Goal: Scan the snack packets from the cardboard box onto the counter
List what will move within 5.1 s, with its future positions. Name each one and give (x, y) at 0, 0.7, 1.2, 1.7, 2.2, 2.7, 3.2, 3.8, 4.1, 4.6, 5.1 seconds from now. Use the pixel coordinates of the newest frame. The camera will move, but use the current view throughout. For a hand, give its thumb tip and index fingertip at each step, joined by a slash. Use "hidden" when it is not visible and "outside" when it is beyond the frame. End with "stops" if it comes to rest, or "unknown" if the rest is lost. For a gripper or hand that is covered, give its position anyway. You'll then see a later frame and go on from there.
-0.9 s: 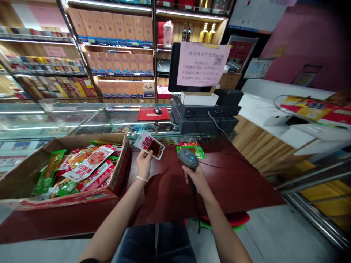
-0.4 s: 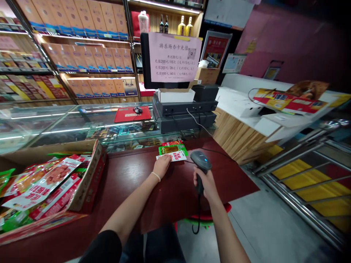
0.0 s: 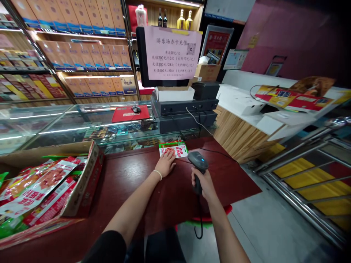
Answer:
handheld barcode scanner: (198, 166) (181, 168) (137, 165) (119, 167) (122, 170) (123, 172) (135, 174) (147, 175) (171, 170) (206, 171) (200, 166)
white and red snack packet: (175, 152) (167, 160) (167, 160) (167, 160) (167, 160) (167, 160) (167, 160) (167, 160) (167, 160) (167, 160) hidden
white and red snack packet: (39, 188) (39, 188) (39, 188) (50, 175) (52, 165) (57, 164) (101, 162) (123, 166) (141, 159) (176, 158) (175, 153)
left hand: (175, 164)/(176, 155) (155, 163)/(159, 159) (71, 160)/(74, 154) (67, 180)/(58, 175) (46, 171)/(50, 165) (59, 168)/(61, 164) (105, 165)/(105, 159) (119, 169)/(123, 167) (133, 168)/(140, 159) (178, 167)/(180, 163) (182, 169)/(181, 159)
right hand: (192, 168)/(195, 173) (174, 171)/(178, 175) (128, 171)/(137, 176) (108, 175)/(120, 176) (112, 178)/(123, 180) (111, 181)/(124, 176) unknown

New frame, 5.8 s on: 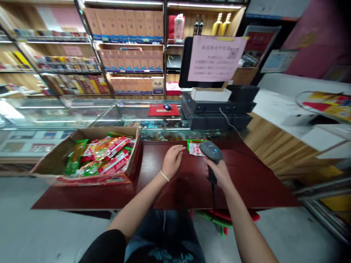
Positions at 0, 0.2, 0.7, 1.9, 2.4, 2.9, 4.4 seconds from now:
handheld barcode scanner: (211, 155) (189, 150) (153, 142) (144, 143) (163, 145) (164, 158) (235, 159)
orange snack packet with red border: (100, 148) (100, 148) (99, 146) (91, 140) (134, 137) (143, 138) (205, 150)
left hand: (181, 152)/(186, 148) (153, 150)/(157, 145) (103, 150)/(100, 144) (76, 140)/(81, 139) (123, 136)/(122, 134) (136, 134)/(136, 134) (193, 158)/(199, 156)
right hand: (204, 158)/(207, 164) (182, 152)/(184, 155) (146, 147)/(153, 153) (139, 149)/(143, 152) (158, 153)/(162, 146) (163, 166)/(162, 155) (228, 159)/(230, 165)

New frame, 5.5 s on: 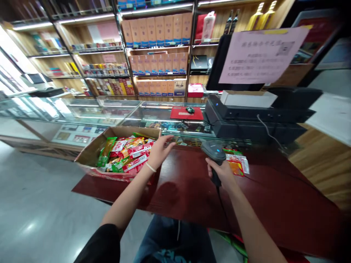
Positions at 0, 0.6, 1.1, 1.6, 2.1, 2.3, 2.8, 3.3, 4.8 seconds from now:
handheld barcode scanner: (214, 156) (172, 150) (181, 152) (201, 156) (204, 166) (211, 167) (274, 184) (286, 188) (197, 154)
long red snack packet: (140, 150) (144, 148) (136, 137) (164, 139) (172, 147) (175, 147) (218, 151) (238, 164) (235, 167)
left hand: (173, 144)/(173, 137) (141, 151)/(139, 145) (133, 139)/(136, 141) (171, 143)/(169, 142) (178, 149)/(174, 148) (179, 151)/(175, 149) (216, 158)/(215, 155) (235, 175)/(240, 171) (163, 150)/(165, 143)
right hand: (206, 159)/(210, 166) (166, 154)/(171, 158) (174, 157)/(179, 163) (194, 160)/(199, 164) (198, 172)/(202, 176) (206, 172)/(210, 174) (265, 183)/(265, 187) (277, 187)/(276, 193) (190, 159)/(194, 165)

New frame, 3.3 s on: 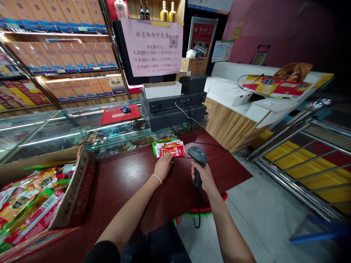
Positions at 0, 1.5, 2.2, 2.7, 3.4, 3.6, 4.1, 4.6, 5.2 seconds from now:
handheld barcode scanner: (197, 159) (115, 167) (86, 182) (95, 176) (131, 169) (130, 171) (147, 164) (173, 157) (168, 157)
long red snack packet: (173, 151) (181, 151) stops
long red snack packet: (36, 218) (36, 218) (47, 211) (18, 192) (100, 170) (99, 171) (108, 168) (142, 154) (141, 149)
left hand: (173, 162)/(175, 157) (58, 186)/(60, 174) (43, 220)/(37, 218) (11, 189)/(24, 184) (95, 177)/(100, 170) (94, 177)/(100, 170) (100, 176)/(105, 167) (142, 161)/(144, 155) (142, 157)/(143, 151)
right hand: (192, 162)/(194, 166) (105, 177)/(116, 180) (75, 195)/(91, 194) (83, 188)/(100, 185) (124, 179)/(134, 172) (124, 181)/(133, 178) (140, 171)/(148, 170) (166, 161)/(171, 163) (162, 162)/(166, 163)

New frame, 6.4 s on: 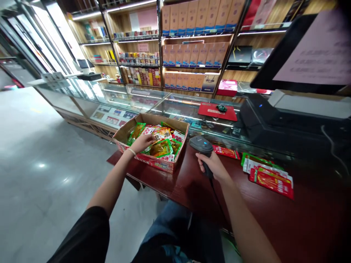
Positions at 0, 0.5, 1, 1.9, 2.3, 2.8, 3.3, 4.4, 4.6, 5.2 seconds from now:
handheld barcode scanner: (202, 149) (199, 150) (219, 154) (253, 180) (260, 179) (284, 187) (285, 186) (203, 147) (201, 148) (205, 143)
green snack packet: (160, 149) (162, 146) (172, 131) (207, 162) (213, 164) (232, 155) (234, 153) (230, 153) stops
left hand: (155, 142)/(155, 142) (154, 153)/(155, 145) (170, 128)/(169, 125) (211, 161)/(210, 165) (214, 161)/(214, 160) (223, 154)/(228, 153) (225, 152)/(230, 152) (167, 135)/(168, 133) (169, 143)/(173, 136) (168, 129)/(167, 130)
right hand: (196, 153)/(201, 156) (192, 155)/(198, 157) (212, 158)/(216, 163) (248, 186)/(250, 187) (253, 183)/(258, 189) (272, 187)/(273, 194) (274, 185)/(272, 191) (196, 151)/(200, 158) (194, 151)/(198, 156) (198, 145)/(202, 154)

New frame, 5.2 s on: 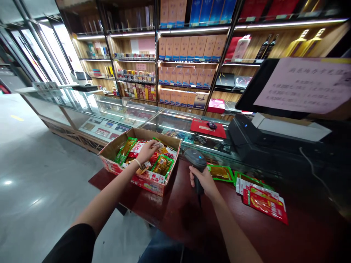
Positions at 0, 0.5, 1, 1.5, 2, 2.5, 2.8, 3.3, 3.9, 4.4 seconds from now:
handheld barcode scanner: (196, 164) (217, 161) (214, 164) (277, 168) (314, 179) (281, 169) (232, 165) (197, 163) (197, 158) (212, 160)
small orange and white snack packet: (158, 145) (185, 140) (185, 140) (201, 152) (231, 180) (231, 186) stops
green snack packet: (162, 166) (162, 166) (162, 166) (162, 166) (162, 166) (162, 166) (162, 166) (162, 166) (163, 166) (162, 159)
left hand: (159, 146)/(158, 147) (186, 142)/(183, 141) (186, 141)/(183, 138) (203, 152)/(198, 150) (233, 185)/(235, 183) (218, 164)/(220, 161) (173, 148)/(171, 145) (161, 155)/(154, 160) (160, 168)/(158, 161) (162, 162)/(160, 158)
right hand: (189, 166)/(193, 175) (211, 164)/(214, 175) (209, 169)/(213, 174) (267, 168)/(269, 177) (304, 176)/(300, 184) (271, 169)/(267, 173) (224, 169)/(226, 177) (190, 168)/(194, 173) (191, 162)/(195, 168) (205, 162)/(205, 166)

